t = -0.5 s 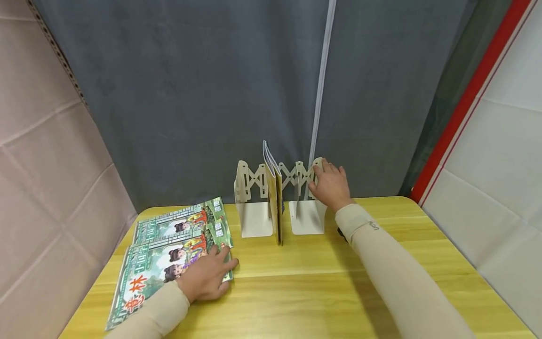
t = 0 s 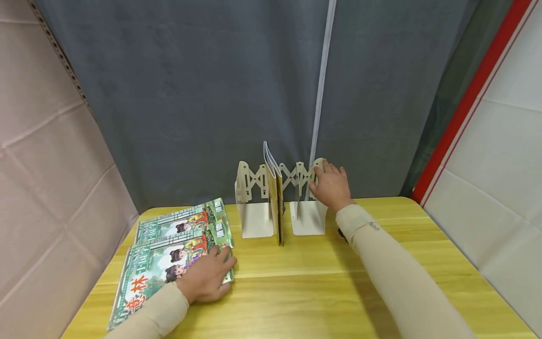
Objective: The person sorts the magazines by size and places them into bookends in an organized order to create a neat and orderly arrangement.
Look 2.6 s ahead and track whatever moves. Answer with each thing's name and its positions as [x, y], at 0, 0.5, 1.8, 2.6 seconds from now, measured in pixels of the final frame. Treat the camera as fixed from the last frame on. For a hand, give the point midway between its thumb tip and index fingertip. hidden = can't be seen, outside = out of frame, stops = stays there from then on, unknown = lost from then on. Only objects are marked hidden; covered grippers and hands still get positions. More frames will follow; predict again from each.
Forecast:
green illustrated magazine: [169, 277] [169, 275] [169, 271] [172, 259]
left hand: [230, 275] [231, 276] [220, 262] [208, 257]

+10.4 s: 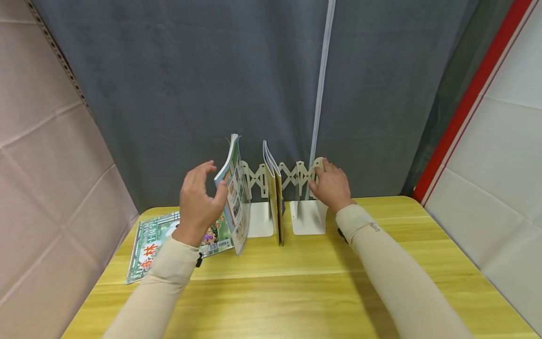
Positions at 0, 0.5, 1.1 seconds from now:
left hand: [217, 175] [203, 186] [225, 221]

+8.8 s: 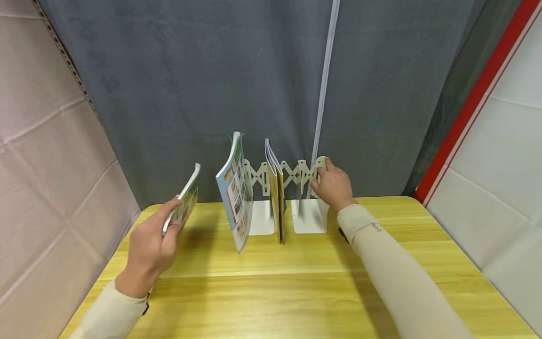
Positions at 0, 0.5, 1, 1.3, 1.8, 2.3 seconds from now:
green illustrated magazine: [182, 215] [177, 226] [179, 234] [181, 238] [185, 249] [189, 258]
left hand: [174, 213] [161, 212] [153, 217] [152, 223] [144, 240] [140, 256]

